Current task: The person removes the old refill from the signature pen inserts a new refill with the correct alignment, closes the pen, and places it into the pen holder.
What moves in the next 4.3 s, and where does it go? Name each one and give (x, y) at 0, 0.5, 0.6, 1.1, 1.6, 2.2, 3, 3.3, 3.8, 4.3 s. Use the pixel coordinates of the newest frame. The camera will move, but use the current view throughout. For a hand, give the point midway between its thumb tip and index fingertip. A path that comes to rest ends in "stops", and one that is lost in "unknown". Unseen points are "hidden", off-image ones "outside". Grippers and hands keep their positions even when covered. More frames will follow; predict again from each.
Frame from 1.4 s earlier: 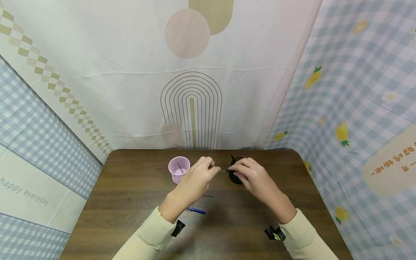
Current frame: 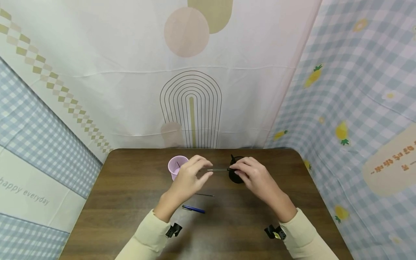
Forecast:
left hand: (214, 170) (212, 172) (213, 172) (215, 171) (216, 171) (215, 172) (214, 170) (206, 174) (207, 188) (205, 202)

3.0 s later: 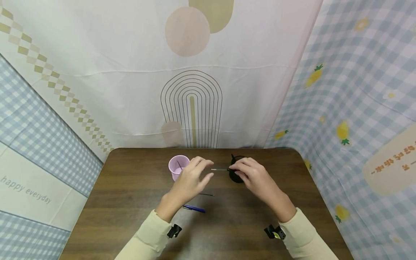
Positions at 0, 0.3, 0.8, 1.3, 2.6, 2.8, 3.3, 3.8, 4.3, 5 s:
blue pen barrel: (194, 209) (194, 209) (194, 209) (194, 209) (196, 209) (196, 209) (196, 208) (196, 200) (196, 187) (196, 176)
left hand: (214, 169) (207, 173) (207, 188) (205, 201) (195, 206) (196, 206) (193, 205) (192, 197) (191, 185) (194, 175)

